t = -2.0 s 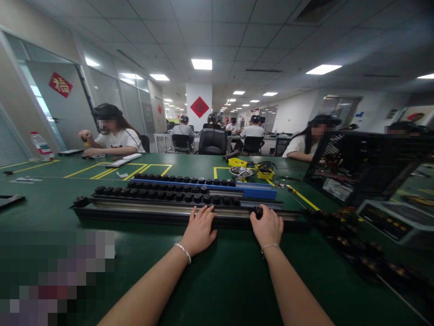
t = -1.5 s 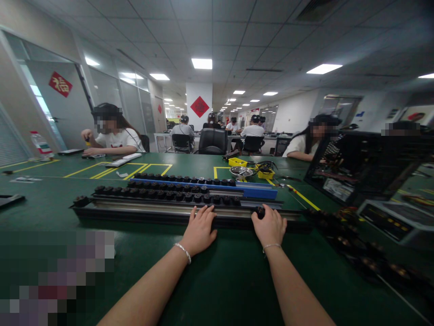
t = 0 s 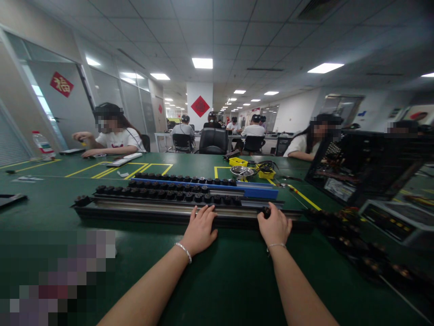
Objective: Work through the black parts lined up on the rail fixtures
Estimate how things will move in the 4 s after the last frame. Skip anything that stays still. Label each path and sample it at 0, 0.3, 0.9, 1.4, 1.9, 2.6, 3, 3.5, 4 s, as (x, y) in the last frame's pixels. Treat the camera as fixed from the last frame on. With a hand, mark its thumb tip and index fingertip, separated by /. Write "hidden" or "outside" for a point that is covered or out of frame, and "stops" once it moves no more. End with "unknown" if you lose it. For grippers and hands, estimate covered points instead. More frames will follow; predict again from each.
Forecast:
black round plastic part: (266, 213) (268, 213) (270, 213) (272, 213) (274, 213) (274, 213) (276, 212) (279, 212) (281, 213)
right hand: (264, 214)/(270, 204) (266, 214)/(271, 204) (268, 215)/(273, 205) (269, 214)/(274, 205) (271, 214)/(276, 206) (272, 214)/(276, 207) (272, 213)/(277, 206) (275, 213)/(279, 206) (276, 214)/(281, 206)

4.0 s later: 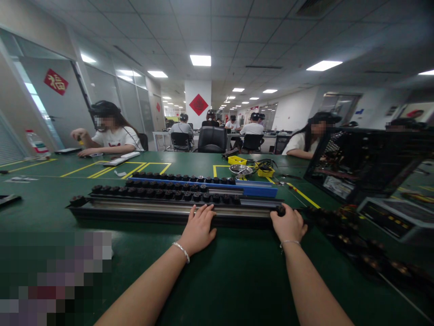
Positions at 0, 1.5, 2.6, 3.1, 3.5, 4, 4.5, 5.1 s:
black round plastic part: (280, 211) (292, 212) (300, 212) (302, 213) (305, 214) (309, 214) (313, 214) (315, 215)
right hand: (276, 212)/(281, 205) (284, 211)/(296, 206) (294, 212)/(303, 204) (296, 213)/(306, 205) (299, 213)/(305, 207) (302, 213)/(309, 208) (304, 214)/(311, 209) (307, 214)/(312, 210)

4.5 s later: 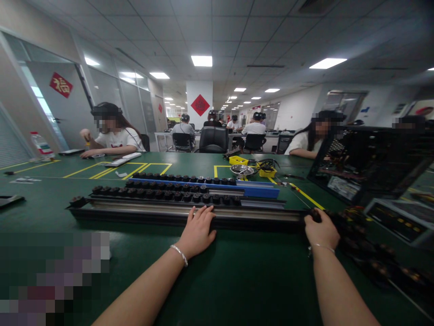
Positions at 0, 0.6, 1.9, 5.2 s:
black round plastic part: (316, 216) (318, 217) (366, 234) hidden
right hand: (307, 215)/(314, 210) (310, 215)/(316, 211) (358, 230)/(371, 224) (271, 217)/(270, 209)

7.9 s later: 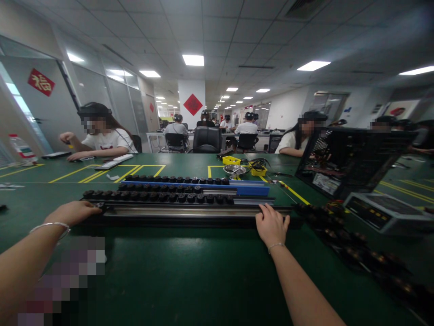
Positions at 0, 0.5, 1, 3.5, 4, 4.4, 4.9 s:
black round part with metal center: (101, 206) (104, 207) (107, 208) (124, 207) (129, 207) (132, 207) (137, 207)
left hand: (102, 208)/(95, 210) (103, 209)/(97, 211) (107, 209)/(101, 211) (124, 210)/(118, 213) (130, 209)/(123, 212) (134, 210)/(127, 213) (138, 210)/(131, 212)

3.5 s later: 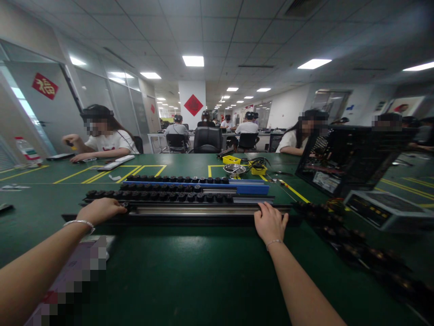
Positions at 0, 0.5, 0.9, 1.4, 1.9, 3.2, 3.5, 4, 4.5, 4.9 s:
black round part with metal center: (125, 206) (130, 207) (133, 206) (138, 206) (141, 206) (158, 209) (159, 209) (161, 209) (166, 209) (167, 208)
left hand: (125, 209)/(120, 212) (131, 208)/(125, 211) (135, 209)/(128, 212) (139, 209)/(132, 211) (143, 210)/(136, 212) (162, 209)/(155, 211) (161, 210)/(155, 212) (165, 209)/(159, 211) (169, 210)/(163, 212) (170, 210)/(164, 212)

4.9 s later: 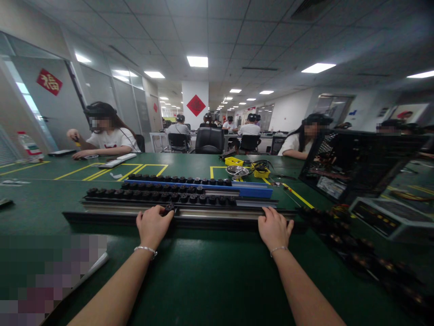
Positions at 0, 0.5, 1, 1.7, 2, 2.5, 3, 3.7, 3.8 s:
black round part with metal center: (169, 209) (171, 209) (173, 209) (174, 209) (174, 209) (175, 209) (176, 209) stops
left hand: (172, 211)/(166, 213) (174, 211)/(168, 214) (176, 211)/(170, 214) (177, 211)/(171, 214) (177, 211)/(171, 214) (178, 211)/(172, 213) stops

